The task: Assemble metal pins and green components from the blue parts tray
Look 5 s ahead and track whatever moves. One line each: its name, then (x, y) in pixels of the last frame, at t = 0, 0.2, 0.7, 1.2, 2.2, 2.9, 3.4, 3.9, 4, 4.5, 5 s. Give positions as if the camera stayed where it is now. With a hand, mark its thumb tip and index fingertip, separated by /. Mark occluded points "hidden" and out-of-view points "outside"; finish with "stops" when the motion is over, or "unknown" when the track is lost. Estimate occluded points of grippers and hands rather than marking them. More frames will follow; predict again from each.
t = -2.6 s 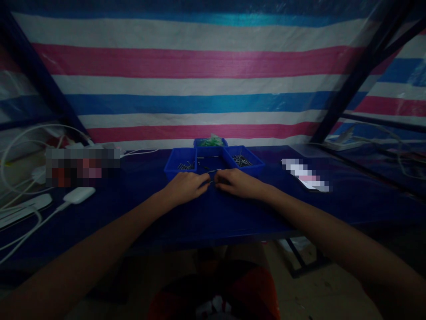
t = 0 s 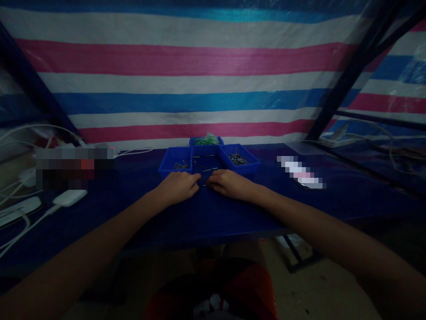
thin metal pin: (204, 185) (204, 184) (204, 185) (206, 183) (208, 177) (208, 180) (210, 183) (209, 180) (208, 180) (209, 181) (211, 183)
left hand: (196, 185)/(198, 183) (197, 185)/(197, 183) (197, 185)/(198, 183) (203, 188)/(200, 186) (205, 181)/(203, 180) (204, 184)/(205, 182) (205, 186)/(206, 185) (203, 185)/(201, 185) (203, 185)/(201, 185) (203, 183)/(201, 184) (208, 187)/(210, 185)
right hand: (212, 186)/(207, 188) (211, 184)/(206, 186) (212, 184)/(208, 186) (211, 184)/(206, 186) (213, 181)/(211, 182) (212, 184)/(206, 182) (212, 185)/(210, 185) (215, 180)/(212, 180) (215, 179)/(212, 179) (214, 184)/(212, 186) (213, 187)/(215, 189)

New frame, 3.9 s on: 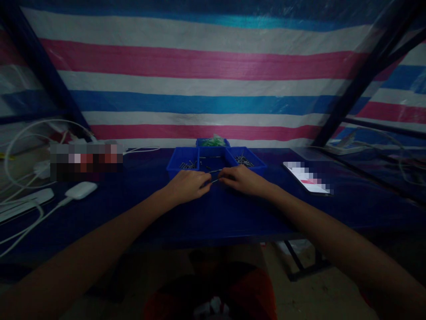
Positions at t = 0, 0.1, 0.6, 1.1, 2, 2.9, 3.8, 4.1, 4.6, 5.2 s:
left hand: (209, 185)/(207, 185) (209, 185)/(207, 185) (210, 183)/(207, 184) (214, 187)/(216, 186) (212, 183)/(210, 182) (213, 182)/(214, 183) (215, 187)/(220, 185) (212, 180)/(219, 184) (214, 185)/(216, 180) (211, 179)/(212, 178)
right hand: (222, 181)/(218, 180) (222, 180)/(218, 180) (220, 185)/(218, 186) (219, 187)/(221, 190) (220, 183)/(216, 183) (217, 186)/(217, 185) (219, 184)/(217, 180) (221, 181)/(217, 179) (221, 181)/(219, 180) (222, 180)/(221, 180)

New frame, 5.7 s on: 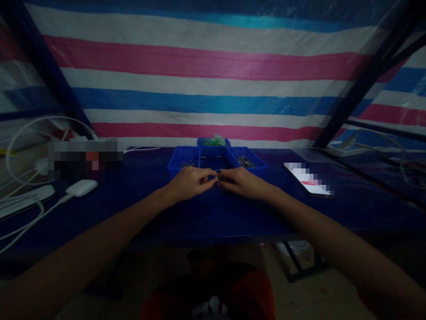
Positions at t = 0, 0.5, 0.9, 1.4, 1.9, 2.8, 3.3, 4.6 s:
thin metal pin: (218, 179) (219, 178) (216, 172) (216, 178) (217, 181) (203, 164) hidden hidden
thin metal pin: (217, 170) (217, 170) (217, 170) (217, 170) (217, 170) (217, 170) (216, 173) (214, 184)
left hand: (214, 181)/(217, 177) (215, 182)/(217, 177) (211, 176)/(212, 173) (211, 183)/(210, 180) (214, 182)/(214, 179) (202, 169)/(199, 167) (193, 160)/(186, 158) (212, 189)/(206, 188)
right hand: (220, 184)/(220, 185) (222, 182)/(221, 182) (222, 176)/(221, 176) (224, 179)/(220, 179) (222, 184)/(221, 186) (214, 187)/(211, 175) (213, 189)/(210, 179) (219, 187)/(214, 188)

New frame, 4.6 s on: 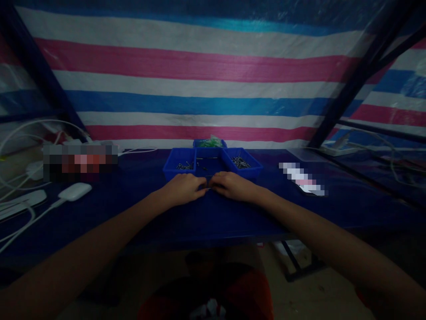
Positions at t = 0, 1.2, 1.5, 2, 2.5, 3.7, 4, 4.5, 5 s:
left hand: (208, 190)/(202, 189) (208, 185)/(208, 182) (211, 188)/(211, 184) (206, 188)/(207, 185) (208, 187)/(207, 185) (206, 185)/(204, 186) (208, 184)/(208, 183) (207, 190)/(209, 189) (209, 188)/(207, 188)

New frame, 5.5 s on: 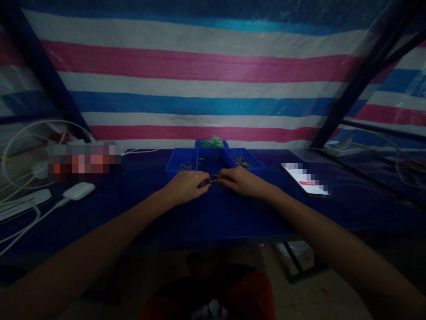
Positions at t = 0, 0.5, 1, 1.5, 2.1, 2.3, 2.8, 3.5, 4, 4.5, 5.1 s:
thin metal pin: (214, 180) (215, 183) (212, 181) (214, 180) (215, 181) (214, 181) (215, 180) (191, 155) hidden hidden hidden
left hand: (210, 186)/(208, 184) (212, 187)/(213, 185) (208, 186)/(206, 185) (208, 184)/(208, 182) (210, 184)/(210, 181) (207, 186)/(207, 184) (208, 184)/(208, 181) (192, 161)/(191, 156) (208, 186)/(206, 184) (204, 185)/(199, 180) (204, 186)/(201, 184)
right hand: (220, 182)/(218, 184) (217, 189)/(217, 191) (218, 183)/(217, 184) (220, 184)/(219, 185) (220, 185)/(220, 186) (221, 183)/(218, 183) (221, 183)/(219, 184) (216, 185)/(210, 176) (219, 183)/(212, 182) stops

